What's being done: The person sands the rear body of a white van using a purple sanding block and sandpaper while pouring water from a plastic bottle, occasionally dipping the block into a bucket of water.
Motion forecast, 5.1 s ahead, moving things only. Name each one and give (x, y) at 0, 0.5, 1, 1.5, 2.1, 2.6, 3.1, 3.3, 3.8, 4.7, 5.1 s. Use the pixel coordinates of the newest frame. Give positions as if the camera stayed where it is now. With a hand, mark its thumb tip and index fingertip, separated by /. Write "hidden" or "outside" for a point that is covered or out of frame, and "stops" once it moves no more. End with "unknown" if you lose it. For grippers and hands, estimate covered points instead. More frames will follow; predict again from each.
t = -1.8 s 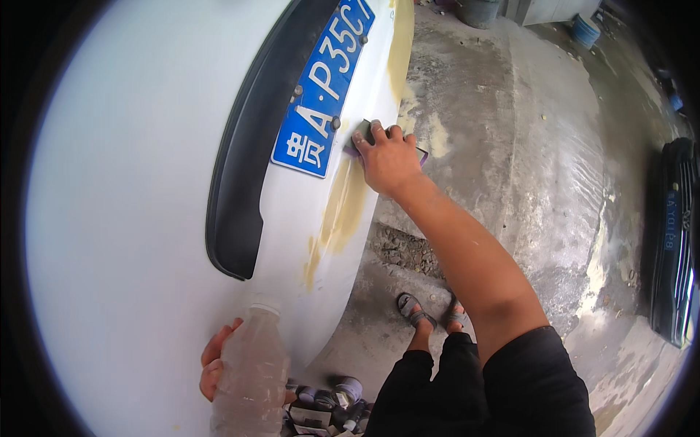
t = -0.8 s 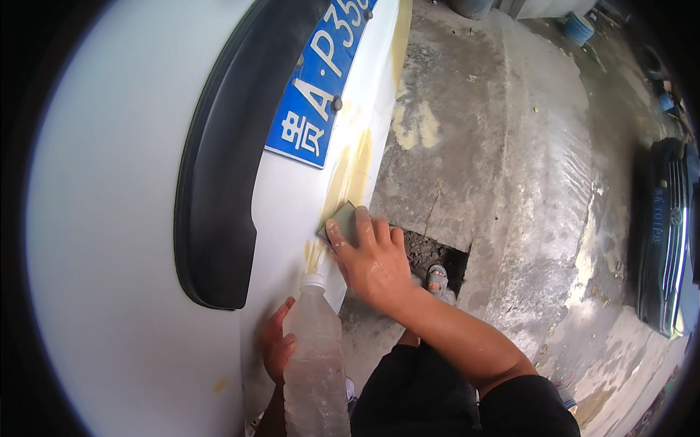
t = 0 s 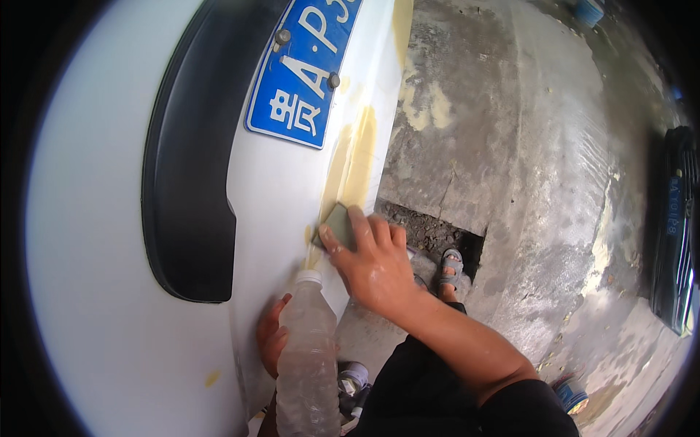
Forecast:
purple sanding block with sandpaper: (345, 234) (361, 164) (348, 212) (342, 253) (358, 190) (344, 240) (350, 221) (371, 121) (371, 130) (359, 169) (360, 166)
clear plastic water bottle: (307, 361) (307, 362) (305, 363) (302, 358) (297, 352) (296, 337) (311, 317) (313, 313) (317, 307) (309, 318) (311, 320)
left hand: (336, 338)/(278, 317) (325, 336)/(277, 332) (332, 340)/(282, 332) (332, 338)/(275, 330) (336, 342)/(261, 328) (326, 329)/(258, 313) (343, 316)/(274, 292) (341, 304)/(277, 282) (341, 300)/(278, 282) (314, 304)/(276, 289) (268, 276)/(310, 264)
right hand: (346, 254)/(330, 232) (358, 182)/(343, 157) (343, 231)/(332, 208) (328, 275)/(328, 243) (341, 203)/(356, 171) (329, 258)/(339, 226) (337, 228)/(349, 193) (362, 117)/(374, 93) (361, 129)/(375, 103) (347, 178)/(357, 144) (350, 188)/(348, 151)

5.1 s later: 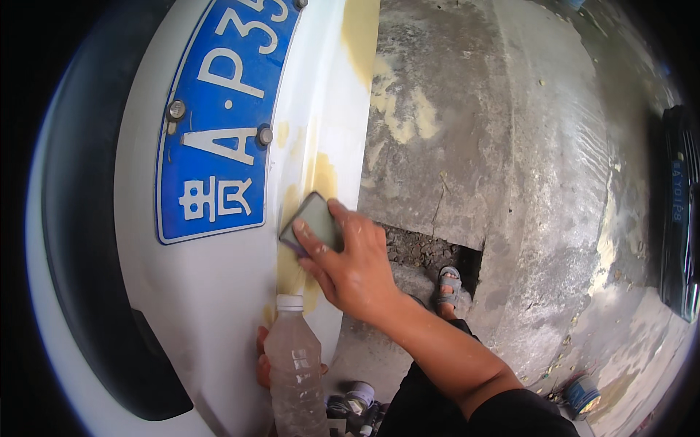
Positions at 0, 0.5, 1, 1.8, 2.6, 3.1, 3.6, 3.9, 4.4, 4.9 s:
purple sanding block with sandpaper: (317, 232) (330, 155) (336, 180) (328, 227) (325, 233) (338, 219) (336, 233) (327, 246) (349, 207) (339, 226)
clear plastic water bottle: (295, 374) (293, 371) (287, 370) (282, 404) (274, 407) (281, 393) (281, 391) (276, 396) (282, 394) (287, 367)
left hand: (250, 331)/(288, 320) (303, 377)/(257, 341) (320, 377)/(249, 357) (306, 409)/(244, 394) (306, 418)/(235, 397) (313, 392)/(246, 381) (316, 392)/(243, 382) (305, 394)/(238, 386) (309, 387)/(239, 374) (318, 364)/(248, 356)
right hand: (310, 255)/(300, 218) (315, 172)/(326, 134) (323, 191)/(338, 156) (323, 222)/(337, 192) (319, 229)/(334, 201) (335, 213)/(350, 190) (333, 229)/(347, 205) (317, 255)/(332, 226) (350, 196)/(361, 176) (335, 235)/(345, 208)

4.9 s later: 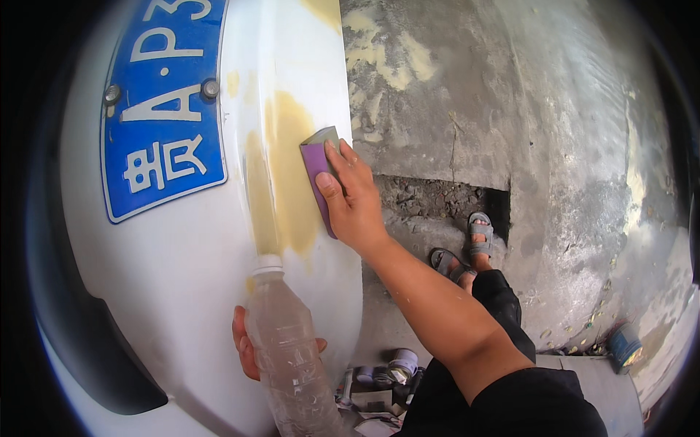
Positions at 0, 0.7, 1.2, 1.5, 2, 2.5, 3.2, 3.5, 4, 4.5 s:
purple sanding block with sandpaper: (325, 177) (327, 213) (311, 159) (307, 221) (295, 202) (292, 118) (286, 176) (289, 148) (298, 219) (311, 179)
left hand: (324, 341)/(241, 341) (329, 339)/(242, 333) (312, 343)/(234, 342) (328, 343)/(241, 324) (314, 335)/(244, 325) (338, 343)/(244, 336) (328, 340)/(242, 340) (329, 336)/(243, 335) (316, 343)/(240, 331) (295, 344)/(236, 316)
right hand: (321, 187)/(328, 155) (325, 227)/(330, 197) (310, 176)/(315, 140) (306, 231)/(306, 195) (291, 209)/(296, 170) (285, 117)/(298, 88) (277, 192)/(287, 155) (281, 164)/(293, 124) (291, 242)/(297, 198) (302, 187)/(316, 149)

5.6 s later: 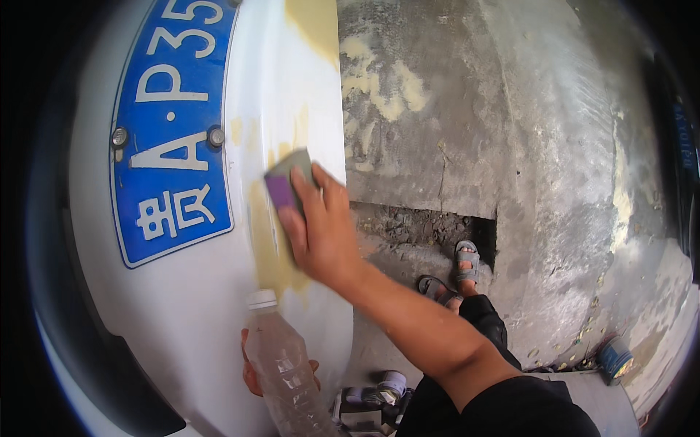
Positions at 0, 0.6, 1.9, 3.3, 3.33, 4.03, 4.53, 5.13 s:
purple sanding block with sandpaper: (293, 194) (301, 298) (327, 290) (287, 141) (289, 131) (303, 286) (319, 290) (396, 398)
clear plastic water bottle: (283, 367) (285, 369) (287, 367) (288, 370) (289, 369) (286, 369) (286, 377) (344, 404)
left hand: (299, 370)/(232, 351) (314, 361)/(238, 360) (303, 358)/(234, 334) (324, 359)/(240, 358) (323, 359)/(240, 359) (321, 359)/(248, 365) (302, 351)/(237, 343) (310, 379)/(296, 366)
right hand: (285, 213)/(296, 173) (292, 314)/(298, 280) (323, 294)/(332, 266) (281, 155)/(292, 116) (282, 159)/(293, 121) (298, 289)/(303, 254) (318, 305)/(323, 273) (416, 377)/(350, 368)

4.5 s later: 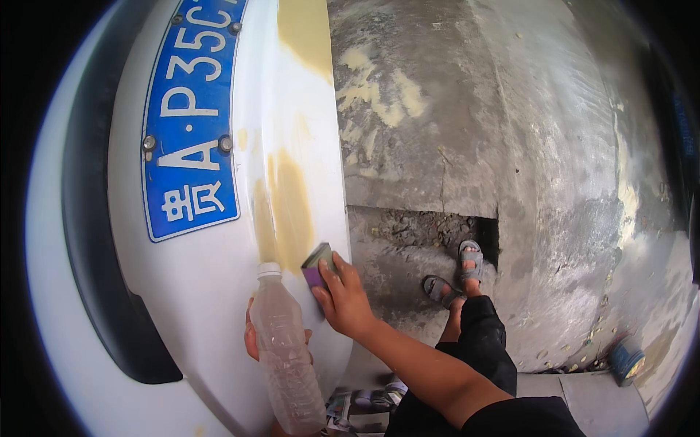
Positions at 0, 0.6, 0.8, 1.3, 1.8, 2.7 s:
purple sanding block with sandpaper: (320, 275) (383, 375) (379, 369) (409, 319) (413, 361) (411, 375)
clear plastic water bottle: (284, 350) (336, 379) (340, 378) (362, 322) (378, 367) (376, 380)
left hand: (300, 326)/(243, 317) (308, 356)/(294, 341) (314, 364)/(296, 345) (305, 204)/(283, 161) (323, 268)/(315, 223) (318, 290)/(314, 251)
right hand: (319, 289)/(324, 260) (398, 350)/(344, 346) (385, 342)/(341, 347) (431, 290)/(355, 293) (430, 336)/(363, 333) (421, 362)/(359, 351)

